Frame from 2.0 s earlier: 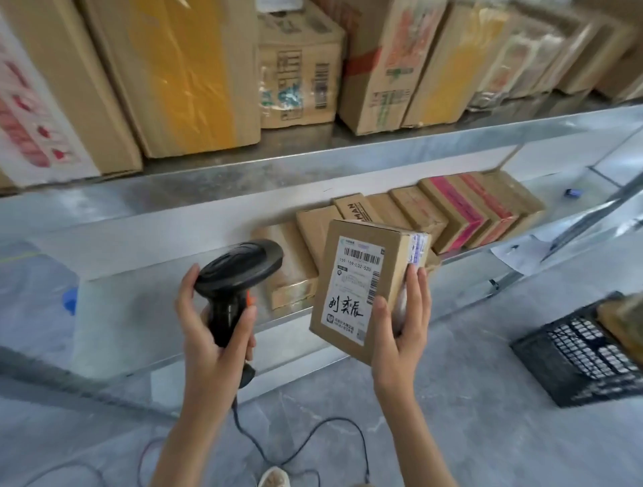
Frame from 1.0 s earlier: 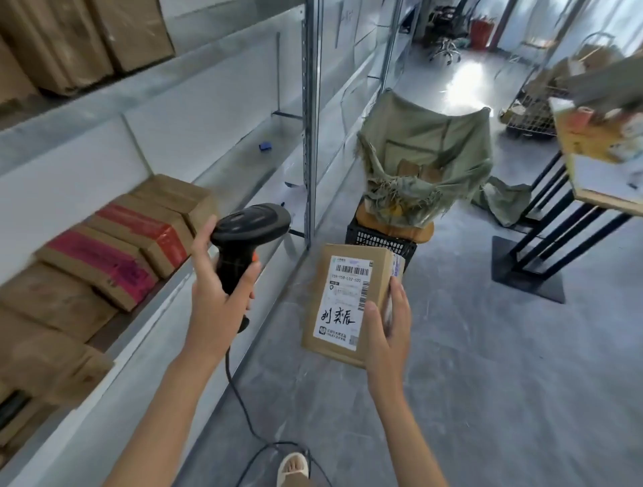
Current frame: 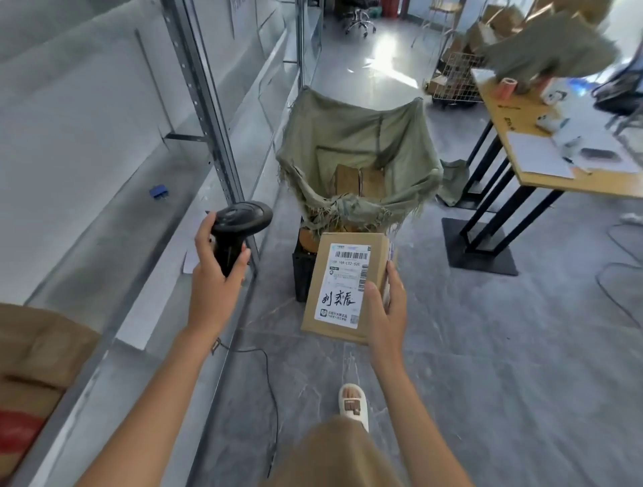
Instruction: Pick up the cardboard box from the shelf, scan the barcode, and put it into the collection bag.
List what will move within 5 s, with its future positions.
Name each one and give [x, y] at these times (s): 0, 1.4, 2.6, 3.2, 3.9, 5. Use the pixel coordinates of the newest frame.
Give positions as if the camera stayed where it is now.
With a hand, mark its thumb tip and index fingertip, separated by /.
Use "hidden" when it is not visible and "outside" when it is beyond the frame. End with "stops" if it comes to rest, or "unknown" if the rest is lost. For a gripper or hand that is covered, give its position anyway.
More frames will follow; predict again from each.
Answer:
black handheld barcode scanner: [237, 231] [310, 117] [312, 137] [321, 122] [207, 200] hidden
cardboard box with signed label and blue-white tape: [347, 285] [328, 168] [324, 183] [325, 184] [325, 184] hidden
left hand: [246, 247]/[218, 210] [316, 128]/[303, 108] [315, 150]/[305, 125] [328, 134]/[309, 108] [223, 216]/[183, 183] unknown
right hand: [366, 285]/[387, 260] [323, 159]/[335, 157] [319, 168]/[335, 166] [332, 152]/[341, 141] [258, 210]/[243, 183] unknown

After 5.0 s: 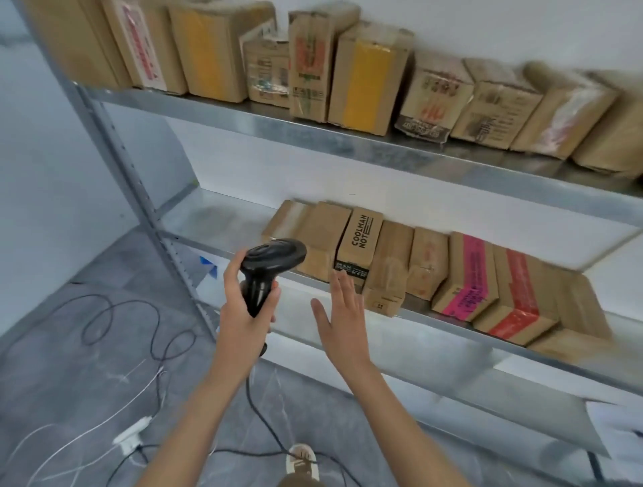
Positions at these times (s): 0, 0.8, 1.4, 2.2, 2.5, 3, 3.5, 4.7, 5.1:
black handheld barcode scanner: [267, 269] [216, 219] [208, 212] [204, 202] [207, 205] [201, 203] [195, 203] [222, 220] [209, 224]
small cardboard box with orange-edged label: [286, 222] [286, 222] [280, 230] [260, 227] [269, 231] [281, 236] [254, 228] [260, 241] [264, 238]
left hand: [278, 283]/[253, 248] [223, 230]/[203, 203] [215, 222]/[197, 198] [212, 213]/[191, 187] [212, 215]/[196, 190] [205, 213]/[191, 189] [201, 213]/[186, 190] [227, 224]/[217, 215] [213, 230]/[204, 219]
right hand: [315, 296]/[335, 267] [255, 238]/[271, 217] [243, 244]/[268, 226] [248, 229]/[270, 216] [262, 237]/[273, 213] [261, 234]/[284, 222] [245, 230]/[266, 216] [263, 240]/[270, 226] [239, 238]/[267, 224]

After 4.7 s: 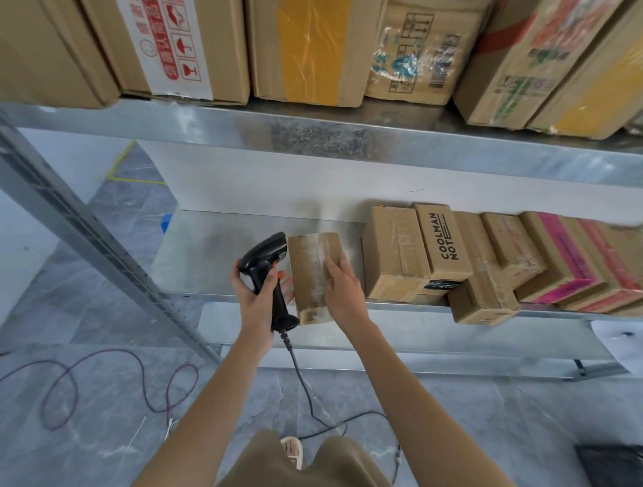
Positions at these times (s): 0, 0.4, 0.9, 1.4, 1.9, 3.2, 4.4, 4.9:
black handheld barcode scanner: [263, 266] [248, 276] [227, 282] [254, 298] [249, 280] [284, 286] [578, 347] outside
small cardboard box with orange-edged label: [316, 276] [321, 271] [321, 267] [329, 281] [326, 278] [341, 286] [599, 458] outside
left hand: [277, 271]/[249, 259] [261, 286]/[234, 269] [241, 295]/[205, 263] [271, 319]/[232, 287] [243, 310]/[228, 251] [271, 312]/[266, 262] [561, 373]/[585, 314] outside
right hand: [329, 278]/[326, 254] [292, 282]/[317, 251] [316, 280]/[341, 245] [325, 296]/[353, 261] [336, 286]/[344, 246] [347, 290]/[359, 254] [609, 480]/[642, 455] outside

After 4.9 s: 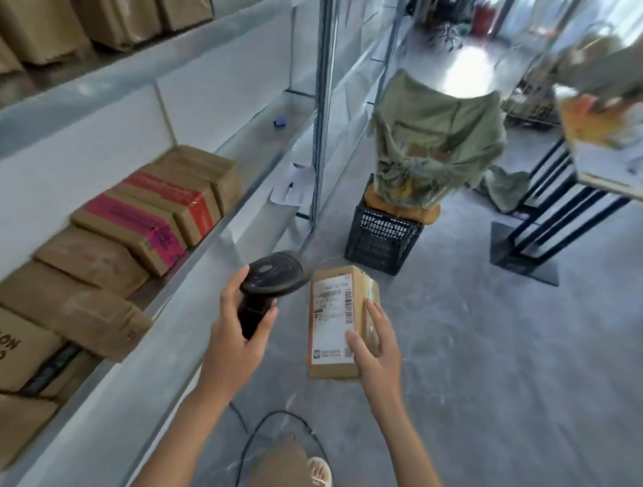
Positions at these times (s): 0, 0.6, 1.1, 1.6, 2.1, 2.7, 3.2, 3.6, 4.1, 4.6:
black handheld barcode scanner: [269, 286] [303, 161] [343, 113] [385, 93] [409, 72] [412, 87] [405, 99] [407, 97] [387, 67] [358, 113]
small cardboard box with orange-edged label: [343, 321] [370, 246] [401, 211] [425, 151] [432, 124] [431, 155] [420, 170] [420, 168] [425, 171] [425, 171]
left hand: [276, 311]/[250, 269] [307, 180]/[293, 138] [340, 131]/[338, 93] [385, 105]/[383, 78] [409, 83]/[406, 61] [410, 97]/[410, 75] [405, 106]/[400, 90] [406, 106]/[404, 86] [389, 80]/[385, 56] [363, 128]/[353, 99]
right hand: [344, 330]/[365, 297] [373, 245]/[390, 225] [406, 205]/[420, 192] [435, 139]/[442, 136] [439, 111]/[446, 110] [435, 135]/[430, 141] [432, 155]/[426, 154] [420, 158]/[419, 155] [397, 101]/[396, 97] [374, 137]/[357, 127]

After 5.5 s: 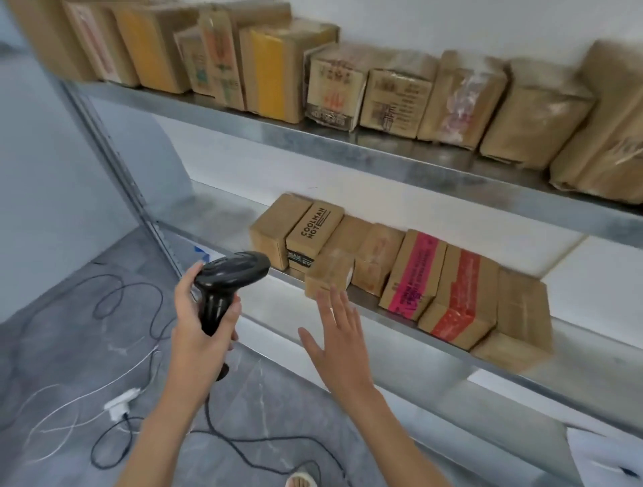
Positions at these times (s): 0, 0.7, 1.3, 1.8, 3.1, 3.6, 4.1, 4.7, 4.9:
black handheld barcode scanner: [226, 284] [187, 192] [197, 190] [189, 187] [181, 187] [164, 182] [160, 185] stops
cardboard box with scribbled label marked 7786: [278, 229] [278, 229] [283, 222] [247, 226] [264, 229] [246, 207] stops
left hand: [235, 304]/[205, 263] [190, 206]/[174, 177] [201, 201]/[188, 174] [192, 198]/[181, 173] [184, 196]/[174, 173] [171, 200]/[150, 166] [168, 203]/[146, 168] [162, 199]/[149, 169] [159, 199]/[151, 170]
right hand: [302, 324]/[321, 285] [242, 224]/[268, 206] [248, 234]/[267, 224] [240, 232]/[264, 220] [243, 219]/[266, 208] [232, 209]/[259, 192] stops

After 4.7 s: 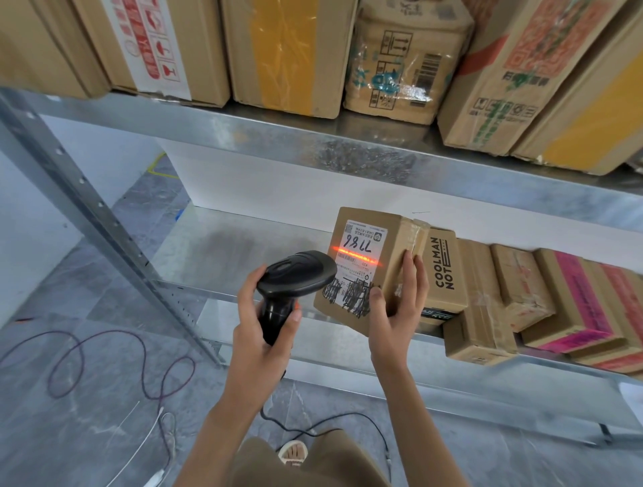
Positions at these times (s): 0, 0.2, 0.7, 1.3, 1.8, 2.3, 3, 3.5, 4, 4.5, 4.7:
black handheld barcode scanner: [290, 287] [291, 287] [293, 289] [345, 278] [627, 357] outside outside outside outside outside outside
cardboard box with scribbled label marked 7786: [371, 270] [373, 270] [377, 270] [442, 282] outside outside outside outside outside outside outside
left hand: [304, 313]/[272, 267] [303, 315]/[273, 267] [302, 314]/[276, 268] [348, 307]/[333, 263] [604, 384]/[639, 331] outside outside outside outside outside outside
right hand: [380, 289]/[409, 253] [382, 289]/[410, 254] [386, 289]/[414, 254] [454, 305]/[492, 272] outside outside outside outside outside outside outside

